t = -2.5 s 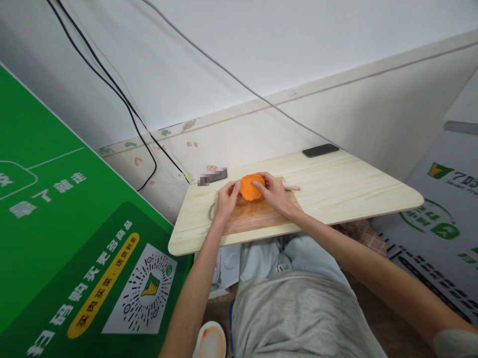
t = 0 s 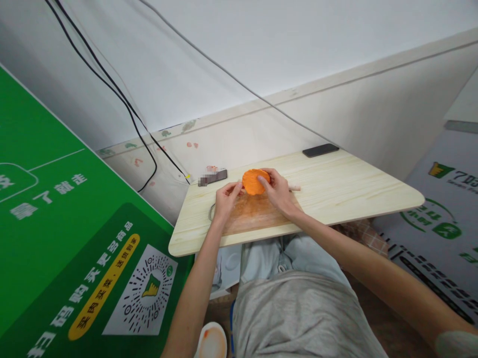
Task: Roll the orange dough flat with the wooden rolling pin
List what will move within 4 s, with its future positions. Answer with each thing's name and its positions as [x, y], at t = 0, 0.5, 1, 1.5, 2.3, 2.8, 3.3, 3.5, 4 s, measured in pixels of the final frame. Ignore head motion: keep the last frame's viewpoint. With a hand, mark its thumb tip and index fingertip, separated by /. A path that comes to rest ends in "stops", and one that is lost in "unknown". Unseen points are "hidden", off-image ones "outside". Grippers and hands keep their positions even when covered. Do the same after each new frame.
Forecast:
left hand: [243, 183]/[243, 185] [245, 185]/[244, 187] [246, 185]/[244, 190] [246, 184]/[247, 191] [243, 185]/[242, 189] [246, 186]/[243, 191] [245, 186]/[239, 194] [245, 184]/[244, 189] [247, 188]/[242, 193]
right hand: [258, 175]/[257, 171] [257, 176]/[256, 172] [257, 176]/[256, 173] [260, 174]/[258, 171] [254, 179]/[253, 173] [249, 183]/[251, 171] stops

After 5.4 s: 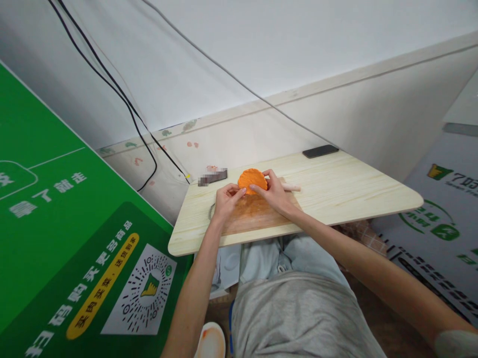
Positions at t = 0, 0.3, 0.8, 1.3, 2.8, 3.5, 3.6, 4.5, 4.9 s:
right hand: [249, 184]/[260, 178] [250, 183]/[261, 177] [250, 184]/[260, 180] [250, 184]/[261, 178] [252, 182]/[258, 178] [251, 175]/[255, 173] [254, 171]/[257, 171] [260, 184]/[267, 181] [264, 181]/[270, 179]

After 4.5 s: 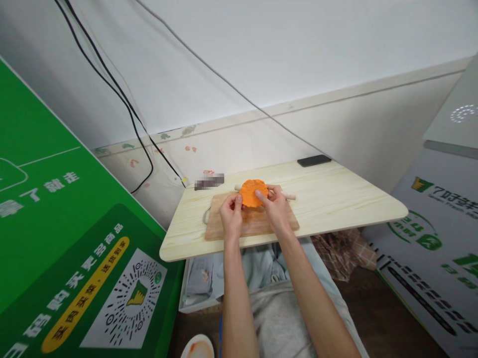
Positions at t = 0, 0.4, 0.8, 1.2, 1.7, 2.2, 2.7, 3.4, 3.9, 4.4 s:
left hand: [242, 193]/[243, 200] [246, 196]/[248, 196] [248, 198]/[247, 200] [247, 198]/[246, 202] [247, 196]/[248, 200] [245, 196]/[247, 204] [250, 197]/[250, 202] stops

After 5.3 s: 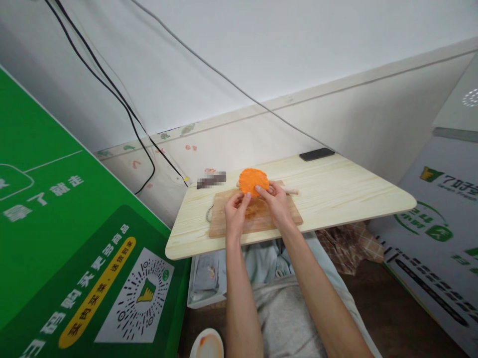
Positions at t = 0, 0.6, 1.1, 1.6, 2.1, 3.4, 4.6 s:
left hand: [251, 193]/[252, 196] [251, 194]/[250, 200] [256, 195]/[254, 195] [252, 195]/[251, 197] [254, 194]/[251, 196] [250, 193]/[246, 192] [241, 190]/[243, 192]
right hand: [255, 187]/[260, 184] [260, 182]/[259, 190] [259, 184]/[257, 194] [256, 185]/[255, 194] [258, 184]/[256, 190] [251, 191]/[253, 186] [252, 190]/[252, 188]

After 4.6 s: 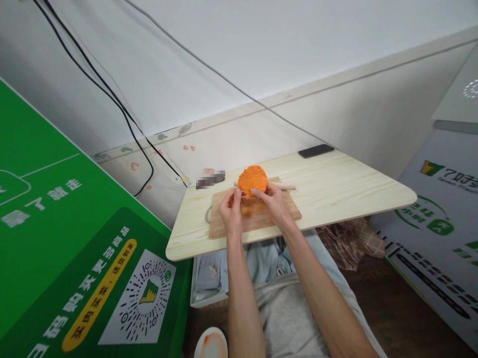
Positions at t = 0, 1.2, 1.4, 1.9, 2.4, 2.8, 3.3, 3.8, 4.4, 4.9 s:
orange dough disc: [252, 181] [258, 183] [258, 183] [257, 184] [258, 186] [258, 185] [253, 186] [248, 184] [242, 186] [248, 201]
left hand: [239, 188]/[242, 190] [247, 191]/[245, 190] [247, 191]/[243, 188] [247, 190]/[244, 189] [248, 192]/[246, 192] [247, 191]/[246, 192] [244, 189]/[239, 189] [242, 189]/[233, 185] [254, 192]/[242, 185] [247, 190]/[245, 192]

